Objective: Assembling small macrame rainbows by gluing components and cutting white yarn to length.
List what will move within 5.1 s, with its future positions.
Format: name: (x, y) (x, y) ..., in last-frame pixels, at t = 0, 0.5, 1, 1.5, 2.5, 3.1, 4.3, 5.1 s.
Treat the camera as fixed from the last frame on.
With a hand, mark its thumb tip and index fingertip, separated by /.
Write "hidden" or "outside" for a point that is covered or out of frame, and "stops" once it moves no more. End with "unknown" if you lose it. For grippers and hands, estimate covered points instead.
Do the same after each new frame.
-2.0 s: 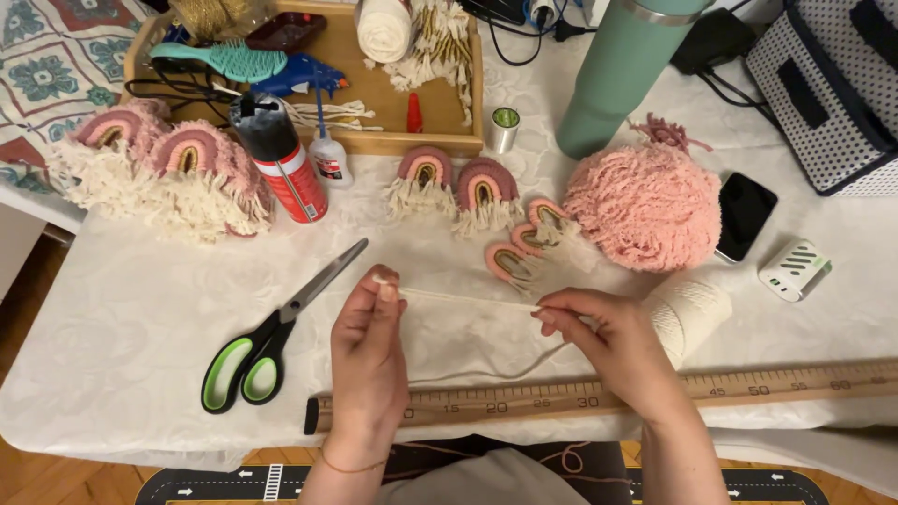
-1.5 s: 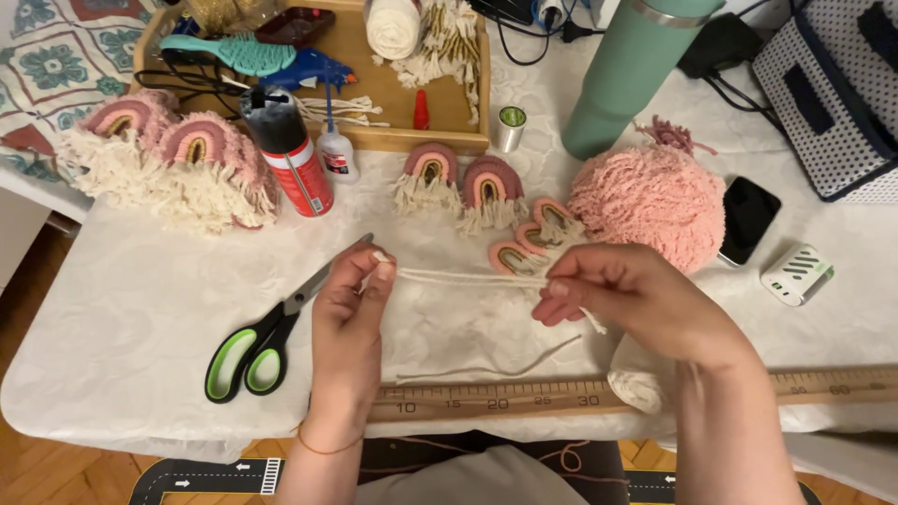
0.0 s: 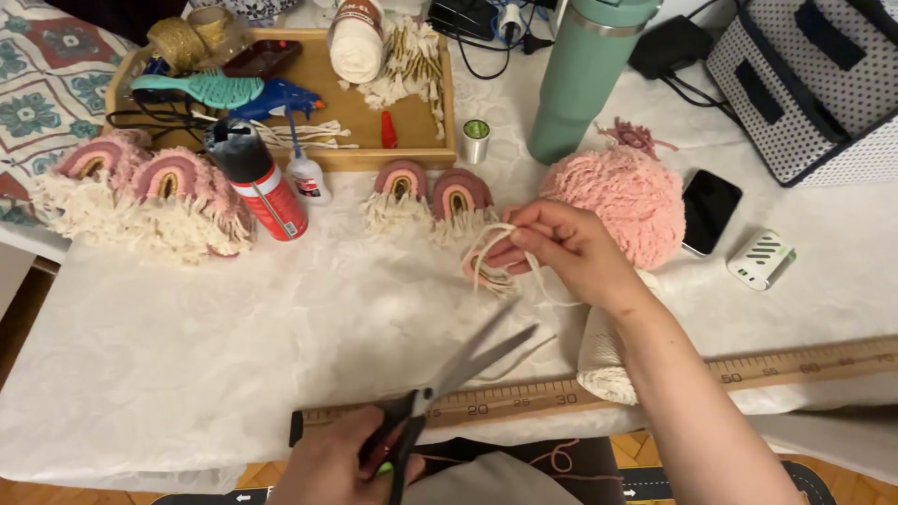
black and green scissors: (418, 403) (449, 356) (457, 357) (454, 357) (512, 319) (289, 321) (246, 329) (246, 329)
cut length of white cord: (505, 370) (505, 370) (505, 370) (505, 370) (505, 370) (505, 370) (459, 393) (402, 338)
short strands of white cord: (498, 230) (487, 245) (499, 244) (502, 242) (499, 245) (492, 280) (474, 389) (437, 335)
left hand: (421, 461)/(393, 430) (416, 412)/(411, 389) (412, 409)/(420, 376) (418, 402)/(418, 392) (479, 367)/(478, 350) (275, 370)/(262, 364) (432, 406)/(444, 396) (391, 353)/(411, 322)
right hand: (518, 237)/(507, 235) (502, 249)/(495, 250) (516, 258)/(502, 260) (520, 253)/(508, 261) (516, 251)/(499, 257) (515, 303)/(514, 303) (518, 393)/(504, 381) (551, 369)/(523, 343)

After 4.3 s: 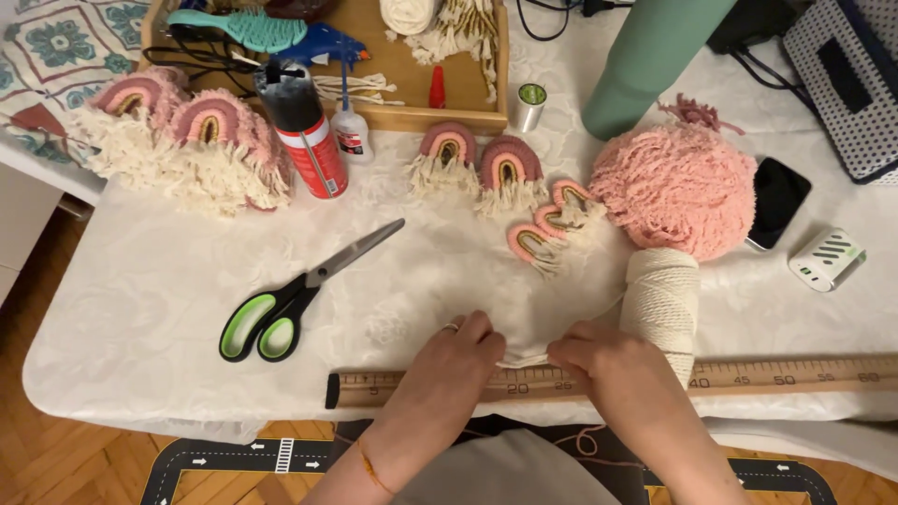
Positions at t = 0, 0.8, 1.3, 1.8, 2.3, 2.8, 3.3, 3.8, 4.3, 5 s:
black and green scissors: (306, 285) (306, 285) (306, 285) (306, 285) (306, 285) (306, 285) (306, 285) (306, 285) (308, 285) (481, 378)
spool of white cord: (661, 309) (661, 309) (661, 309) (790, 295) (769, 306) (769, 306) (748, 300) (712, 280) (700, 288) (700, 288)
cut length of white cord: (522, 362) (467, 301) (428, 291) stops
short strands of white cord: (522, 359) (488, 301) (488, 283) (489, 261) (521, 264) (518, 284) (494, 267) (475, 284) (490, 279) (539, 244)
left hand: (478, 372)/(492, 363) (440, 316)/(462, 286) (484, 272)/(481, 267) (492, 250)/(487, 242) (509, 277)/(511, 265) (516, 293)/(522, 279) (441, 260)/(451, 248) (385, 259)/(392, 245) (279, 335)/(253, 316) (458, 458)/(427, 370)
right hand: (567, 367)/(552, 353) (603, 346)/(574, 317) (625, 286)/(622, 268) (591, 224)/(593, 215) (533, 284)/(526, 269) (526, 297)/(517, 296) (565, 293)/(557, 301) (555, 309)/(546, 316) (525, 303)/(520, 317) (581, 262)/(549, 253)

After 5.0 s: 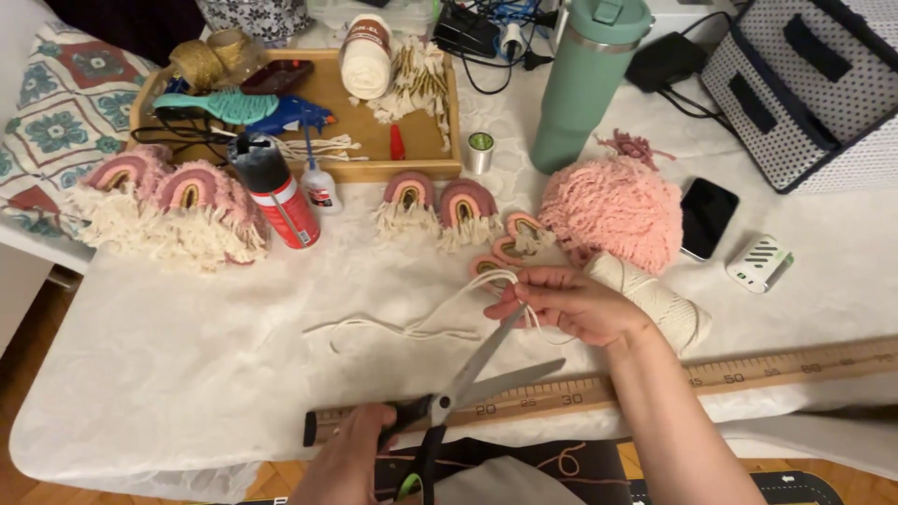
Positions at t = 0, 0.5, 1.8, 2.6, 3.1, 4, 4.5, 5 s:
black and green scissors: (438, 407) (453, 402) (513, 398) (505, 403) (346, 335) (264, 343) stops
short strands of white cord: (488, 276) (498, 276) (514, 278) (514, 277) (505, 279) (428, 304) (381, 318) (381, 318)
left hand: (427, 490)/(392, 405) (409, 469)/(400, 441) (489, 464)/(481, 449) (479, 468)/(479, 465) (340, 390)/(323, 372) (420, 329)/(433, 306) (479, 361)/(479, 351) (476, 357)/(475, 343)
right hand: (526, 289)/(499, 284) (533, 292)/(516, 297) (549, 302)/(533, 300) (536, 307)/(529, 316) (528, 310)/(520, 322) (512, 309)/(503, 265) (474, 334)/(494, 276) (472, 342)/(470, 282)

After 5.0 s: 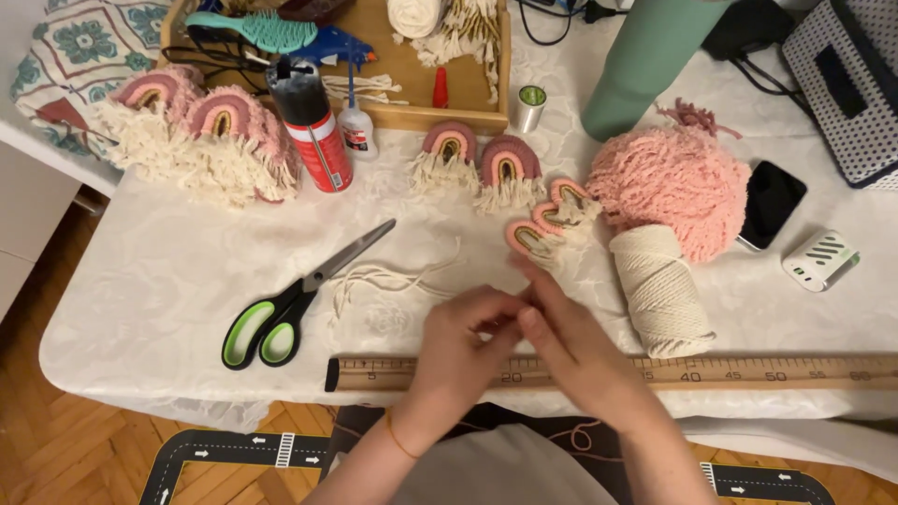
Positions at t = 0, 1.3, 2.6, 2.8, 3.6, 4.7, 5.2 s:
black and green scissors: (305, 288) (305, 288) (305, 288) (302, 284) (433, 356) (576, 387) (535, 290)
cut length of white cord: hidden (411, 342) (434, 345) (437, 346) (492, 347) (474, 347) (474, 347)
left hand: (523, 323)/(523, 309) (342, 347)/(341, 340) (314, 343)/(322, 327) (280, 322)/(265, 298) (449, 416)/(425, 396) (579, 446)/(570, 447) (571, 345)/(537, 339)
right hand: (526, 306)/(524, 244) (539, 359)/(539, 339) (575, 365)/(573, 350) (576, 365)/(575, 349) (583, 351)/(593, 330) (616, 329)/(650, 343) (591, 343)/(632, 359)

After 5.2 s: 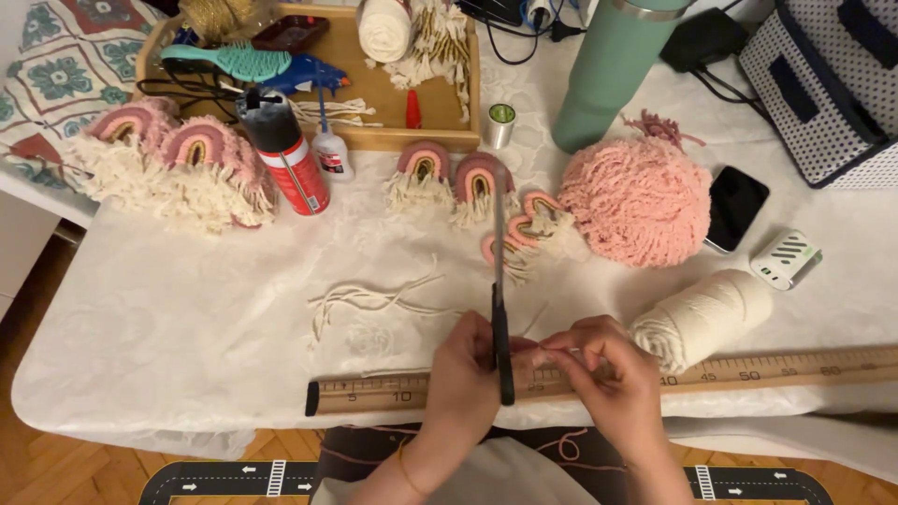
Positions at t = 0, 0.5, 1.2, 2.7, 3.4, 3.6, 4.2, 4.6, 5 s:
black and green scissors: (500, 302) (505, 288) (314, 288) (298, 332) (403, 415) (514, 450) (521, 400) (516, 404) (490, 328)
spool of white cord: (702, 320) (702, 320) (656, 290) (638, 316) stops
cut length of white cord: hidden hidden (457, 321) (394, 369) (418, 367) (431, 369) (435, 366) (459, 346) (459, 346)
left hand: (537, 355)/(505, 350) (522, 333)/(491, 334) (335, 330)/(306, 333) (274, 384)/(267, 369) (381, 380)/(432, 418) (486, 447)/(490, 494) (527, 469)/(509, 454) (522, 478)/(508, 456) (523, 386)/(494, 373)
right hand: (557, 352)/(596, 366) (551, 360)/(575, 323) (603, 301)/(623, 260) (542, 376)/(540, 358) (543, 358)/(547, 349) (559, 338)/(560, 325) (553, 351)/(557, 339) (545, 360)/(550, 346) (546, 377)/(544, 362)

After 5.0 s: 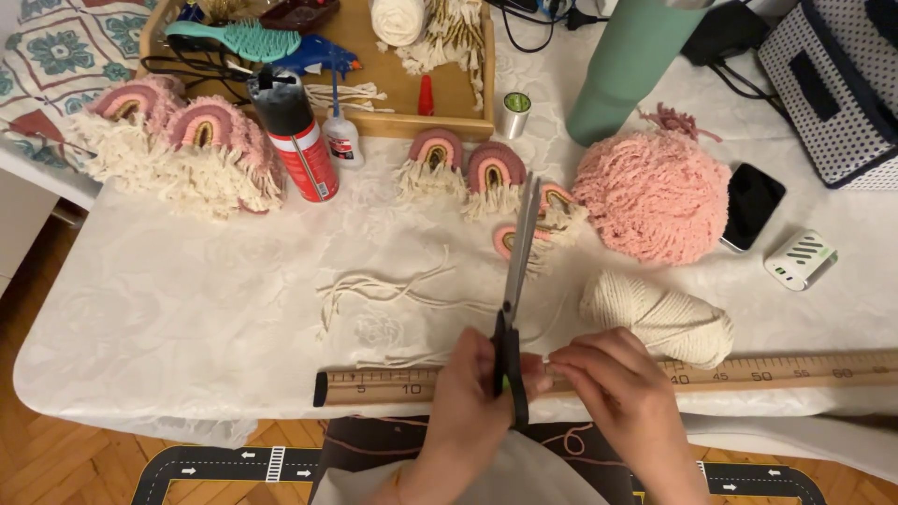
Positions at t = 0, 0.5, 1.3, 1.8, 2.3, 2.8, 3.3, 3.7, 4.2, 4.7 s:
black and green scissors: (507, 320) (471, 279) (418, 229) (334, 249) (313, 306) (324, 318) (317, 319) (308, 337) (516, 428) (525, 427)
spool of white cord: (657, 318) (660, 315) (641, 292) stops
cut length of white cord: hidden hidden (568, 212) (502, 242) (400, 356) (423, 363) (432, 363) (444, 364) (454, 361) (466, 361)
left hand: (540, 378)/(510, 364) (488, 323)/(466, 315) (457, 270)/(421, 267) (377, 289)/(334, 290) (336, 351)/(298, 345) (298, 373)/(284, 354) (292, 371)/(280, 354) (358, 380)/(330, 372) (513, 468)/(494, 468) (524, 481)/(498, 463)
right hand: (565, 370)/(564, 355) (606, 322)/(602, 309) (644, 158)/(645, 155) (580, 219)/(593, 171) (470, 372)/(469, 353) (541, 367)/(532, 348) (553, 367)/(548, 354) (546, 361)/(547, 348) (567, 324)/(571, 314) (585, 324)/(590, 315)

